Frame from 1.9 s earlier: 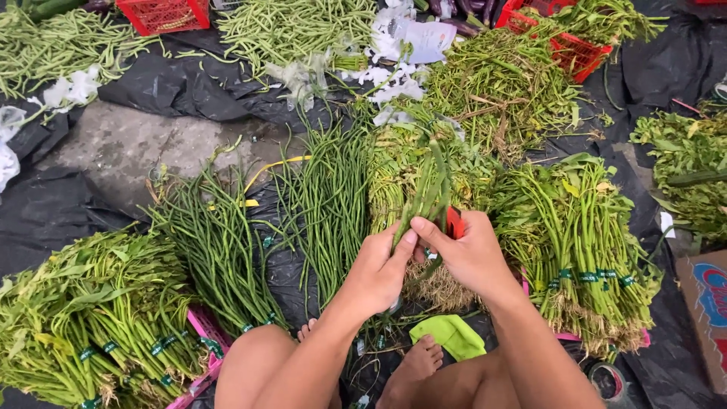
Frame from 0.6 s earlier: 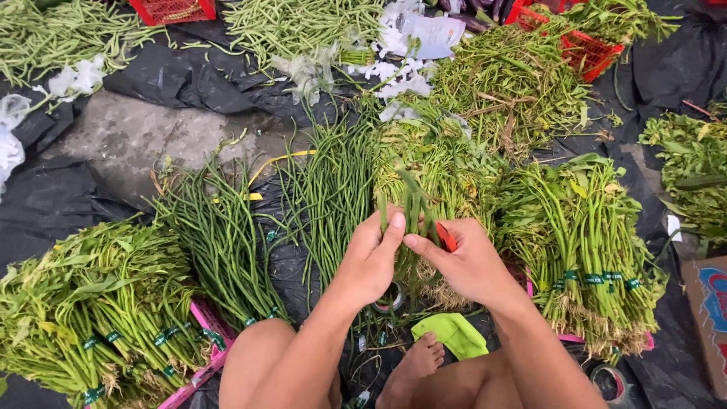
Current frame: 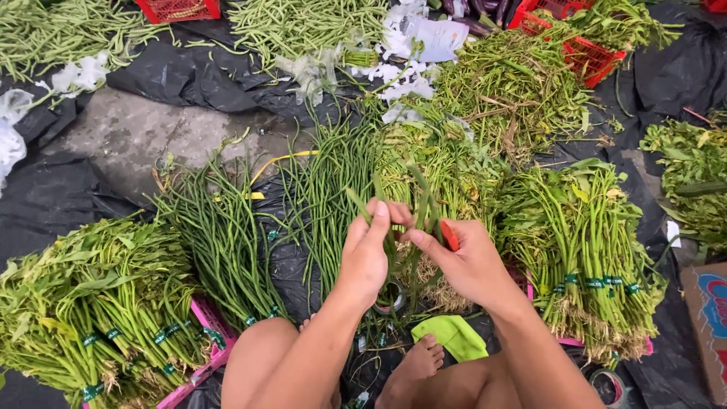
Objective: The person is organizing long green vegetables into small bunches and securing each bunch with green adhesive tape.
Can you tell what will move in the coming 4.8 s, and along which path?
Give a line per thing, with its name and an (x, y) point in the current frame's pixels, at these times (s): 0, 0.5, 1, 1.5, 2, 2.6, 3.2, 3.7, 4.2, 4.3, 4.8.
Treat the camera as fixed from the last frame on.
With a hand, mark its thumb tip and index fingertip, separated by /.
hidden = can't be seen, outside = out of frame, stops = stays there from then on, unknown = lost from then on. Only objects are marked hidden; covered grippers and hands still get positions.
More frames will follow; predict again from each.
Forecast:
bunch of long green beans: (400, 220) (412, 216) (409, 217) (433, 234) (422, 231) (433, 245) (412, 223) (422, 220) (418, 213) (384, 199) (282, 222)
red utility knife: (450, 236) (468, 232) (487, 226) (490, 229) (484, 230) (475, 246) (481, 241) (480, 236) (478, 236) (479, 234) (464, 243)
left hand: (378, 203)/(401, 222) (408, 217)/(429, 232) (407, 219)/(423, 233) (425, 237)/(434, 255) (427, 234)/(440, 262) (435, 277)/(446, 257) (432, 241)/(435, 234) (428, 244)/(434, 245) (414, 222)/(419, 231) (398, 206)/(411, 223) (255, 170)/(276, 200)
right hand: (412, 236)/(425, 249) (427, 222)/(445, 255) (440, 207)/(444, 217) (453, 200)/(449, 207) (440, 218)/(435, 233) (430, 241)/(438, 259) (453, 214)/(437, 212) (451, 209)/(448, 198) (458, 202)/(443, 206) (464, 197)/(442, 205) (440, 222)/(425, 225)

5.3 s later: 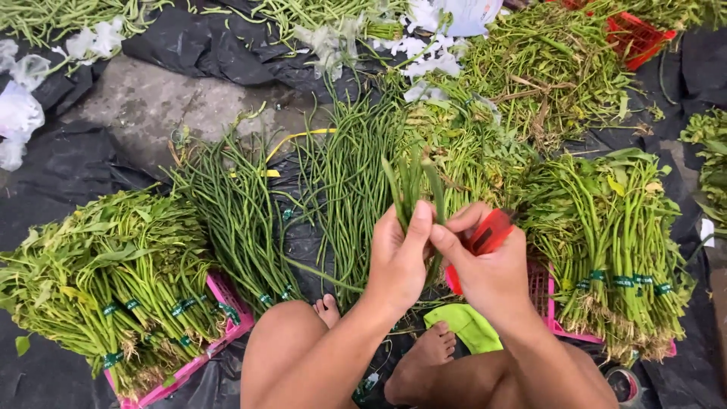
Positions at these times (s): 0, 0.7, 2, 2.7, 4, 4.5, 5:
bunch of long green beans: (411, 204) (447, 221) (343, 189) (368, 191) (412, 218) (430, 231) (418, 229)
red utility knife: (479, 243) (483, 233) (410, 302) (459, 241) (503, 294) (527, 281) (553, 269)
roll of green printed tape: hidden hidden (401, 282) (416, 235) (452, 251) (465, 253) (491, 241)
left hand: (420, 207)/(434, 227) (459, 227)/(460, 245) (356, 187)/(338, 225) (387, 196)/(376, 211) (446, 265)/(445, 226) (464, 268)/(461, 247) (462, 260)/(456, 229)
right hand: (433, 232)/(448, 236) (459, 209)/(449, 198) (399, 280)/(398, 269) (426, 242)/(455, 252) (472, 275)/(499, 247) (487, 260)/(483, 235) (531, 241)/(524, 218)

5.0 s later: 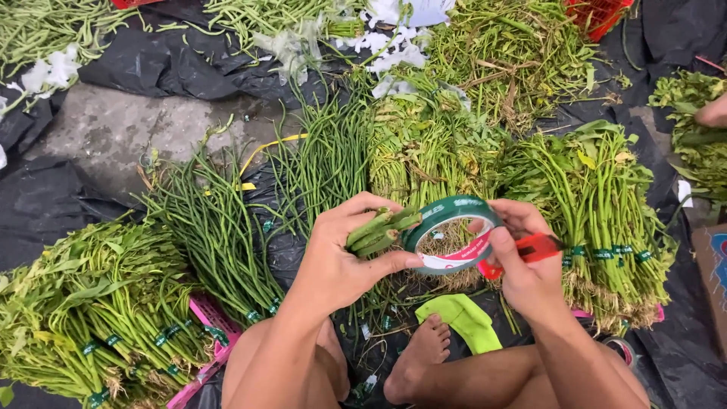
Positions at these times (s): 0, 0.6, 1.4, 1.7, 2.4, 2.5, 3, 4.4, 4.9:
bunch of long green beans: (375, 233) (401, 243) (427, 257) (367, 212) (348, 208) (350, 207) (358, 213) (371, 242) (372, 245)
red utility knife: (520, 253) (487, 260) (475, 267) (468, 272) (463, 257) (464, 256) (458, 259) (460, 289) (468, 291)
roll of green printed tape: (452, 234) (453, 203) (437, 202) (425, 208) (411, 227) (412, 228) (414, 228) (396, 272) (410, 273)
left hand: (421, 258)/(413, 228) (440, 269)/(434, 228) (452, 272)/(445, 238) (424, 224)/(399, 202) (393, 215)/(375, 205) (396, 217)/(378, 206) (407, 225)/(390, 211) (398, 289)/(391, 262) (395, 274)/(382, 263)
right hand: (495, 229)/(488, 205) (488, 216)/(475, 200) (471, 219)/(463, 196) (461, 223)/(445, 204) (428, 262)/(425, 248) (429, 262)/(426, 250) (429, 267)/(425, 260) (423, 290)/(415, 264) (428, 293)/(430, 268)

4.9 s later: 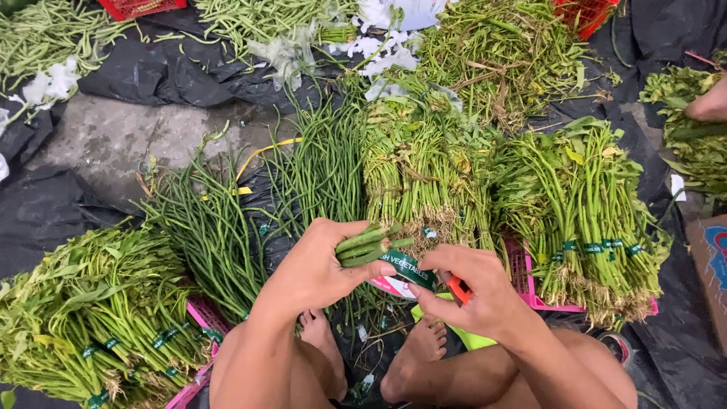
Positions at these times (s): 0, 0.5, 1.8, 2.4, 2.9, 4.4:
bunch of long green beans: (363, 245) (363, 243) (338, 223) (367, 242) (406, 254) (397, 254)
red utility knife: (459, 290) (463, 297) (489, 291) (474, 300) (474, 256) (467, 286)
roll of green printed tape: (401, 273) (407, 273) (425, 242) (421, 250) (428, 227) (429, 277)
left hand: (386, 274)/(373, 263) (389, 277)/(378, 261) (401, 247)/(382, 201) (419, 254)/(405, 230) (430, 251)/(423, 238) (393, 264)/(409, 231)
right hand: (420, 292)/(421, 268) (417, 293)/(425, 271) (447, 266)/(466, 254) (437, 266)/(441, 253) (441, 249)/(446, 209) (432, 273)/(443, 258)

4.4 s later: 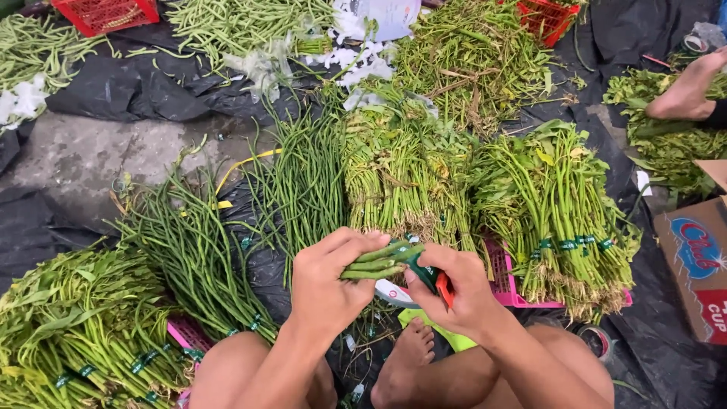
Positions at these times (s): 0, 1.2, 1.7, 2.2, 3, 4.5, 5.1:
left hand: (371, 272)/(385, 237) (375, 269)/(385, 241) (382, 254)/(389, 246) stops
right hand: (411, 278)/(419, 263) (408, 277)/(425, 278) (409, 271)/(428, 267) (413, 272)/(434, 266) (415, 266)/(433, 259) (409, 267)/(436, 279) (410, 266)/(433, 281)

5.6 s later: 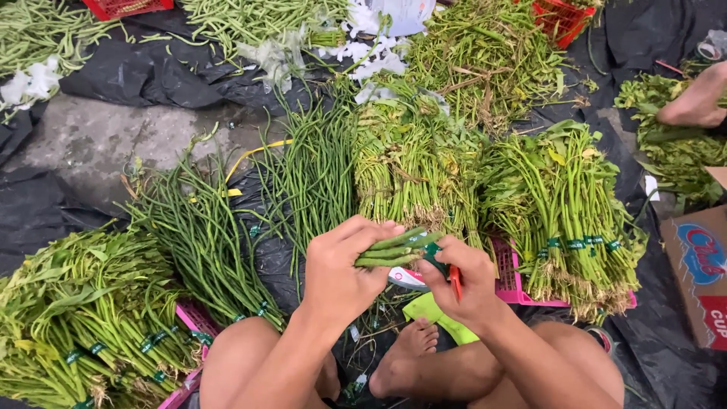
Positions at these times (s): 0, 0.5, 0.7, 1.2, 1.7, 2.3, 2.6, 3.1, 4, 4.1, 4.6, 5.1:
right hand: (419, 256)/(436, 257) (412, 255)/(430, 259) (415, 256)/(438, 273) (416, 252)/(429, 244) (411, 249)/(423, 249) (413, 249)/(432, 270) (414, 252)/(437, 269) (418, 260)/(436, 261) (420, 258)/(439, 254) (420, 258)/(438, 255) (418, 251)/(438, 243) (417, 249)/(441, 261)

